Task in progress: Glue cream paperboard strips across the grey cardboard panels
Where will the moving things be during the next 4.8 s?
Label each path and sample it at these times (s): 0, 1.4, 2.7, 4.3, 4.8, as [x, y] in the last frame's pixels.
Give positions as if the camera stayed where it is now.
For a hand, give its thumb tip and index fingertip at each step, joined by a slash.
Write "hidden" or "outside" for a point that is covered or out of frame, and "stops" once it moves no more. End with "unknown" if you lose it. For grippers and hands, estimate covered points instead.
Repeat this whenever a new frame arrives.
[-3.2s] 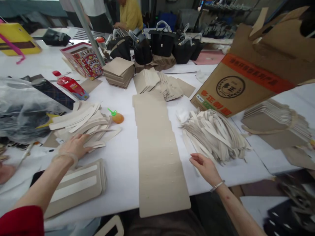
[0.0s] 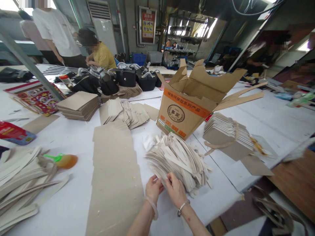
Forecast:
bunch of cream paperboard strips: [163, 178] [165, 179] [159, 200] [143, 220] [141, 219]
left hand: [161, 178]/[159, 175] [165, 174]/[165, 178] [158, 210]/[163, 199] [144, 234]/[149, 213] outside/[149, 216]
right hand: [168, 179]/[167, 182] [171, 187]/[166, 173] [170, 221]/[169, 197] unknown

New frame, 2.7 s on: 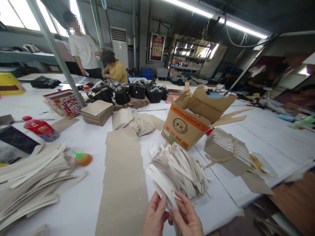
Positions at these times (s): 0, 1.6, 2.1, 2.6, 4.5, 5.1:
bunch of cream paperboard strips: [166, 192] [156, 203] [154, 201] [153, 203] hidden hidden
left hand: [167, 197]/[169, 192] [157, 210]/[159, 200] [159, 213]/[159, 202] [159, 216]/[159, 206] unknown

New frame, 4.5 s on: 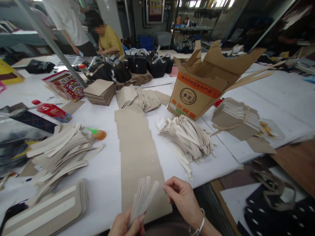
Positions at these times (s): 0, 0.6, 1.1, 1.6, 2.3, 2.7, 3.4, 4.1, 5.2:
bunch of cream paperboard strips: hidden hidden [124, 224] [109, 215] [113, 197] [112, 197] [112, 196] [111, 197] [113, 194]
cream paperboard strip: hidden hidden [142, 222] [141, 205] [144, 193] stops
right hand: [165, 186]/[166, 191] [163, 209]/[165, 215] [157, 202]/[159, 209] [162, 192]/[163, 193] [163, 185]/[166, 190] stops

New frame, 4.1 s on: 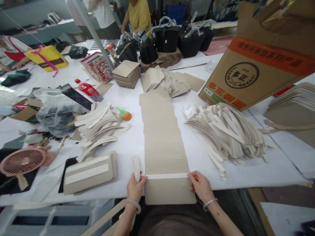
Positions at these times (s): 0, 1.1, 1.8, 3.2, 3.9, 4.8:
bunch of cream paperboard strips: [137, 172] [139, 170] [154, 179] [141, 155] stops
left hand: [145, 176]/[141, 174] [147, 176]/[143, 175] [157, 190]/[159, 185] [148, 159]/[146, 164] stops
right hand: [189, 174]/[191, 180] [190, 174]/[192, 179] [162, 181]/[160, 173] [185, 158]/[187, 161] stops

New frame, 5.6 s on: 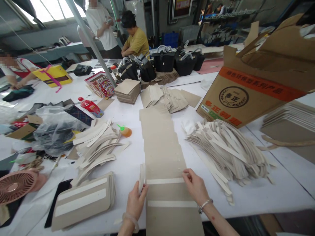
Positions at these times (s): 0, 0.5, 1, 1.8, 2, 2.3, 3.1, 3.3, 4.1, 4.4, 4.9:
bunch of cream paperboard strips: [142, 180] [144, 181] [138, 182] [142, 159] [142, 158] [141, 159] [142, 159] [143, 159] [143, 159] [141, 160] [147, 166]
cream paperboard strip: hidden [152, 175] [168, 170] [166, 149] [162, 149] [161, 150] [173, 147] [174, 147] [165, 150] [161, 147] [161, 147]
left hand: [147, 186]/[145, 189] [148, 188]/[148, 190] [145, 188]/[144, 195] [147, 163]/[146, 168] [146, 163]/[146, 168] [146, 163]/[145, 168] [146, 162]/[146, 166] [147, 162]/[146, 166] [146, 162]/[145, 165] [144, 164]/[144, 164] [151, 170]/[152, 173]
right hand: [183, 175]/[183, 176] [156, 169]/[157, 170] [183, 175]/[186, 180] [183, 160]/[185, 163] [183, 160]/[185, 164] [183, 161]/[185, 164] [184, 160]/[184, 164] [185, 160]/[185, 164] [183, 160]/[185, 163] [185, 160]/[185, 162] [151, 162]/[149, 155]

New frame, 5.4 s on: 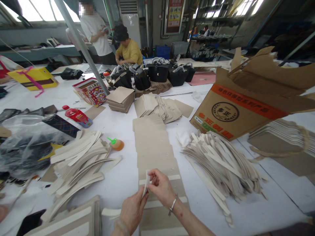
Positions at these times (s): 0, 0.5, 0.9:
bunch of cream paperboard strips: [146, 186] [135, 185] [133, 163]
cream paperboard strip: hidden [154, 184] [157, 167]
left hand: [147, 194]/[149, 193] [140, 190]/[139, 198] [141, 170]/[139, 169]
right hand: [150, 187]/[149, 178] [168, 175]/[172, 175] [174, 161]/[176, 164]

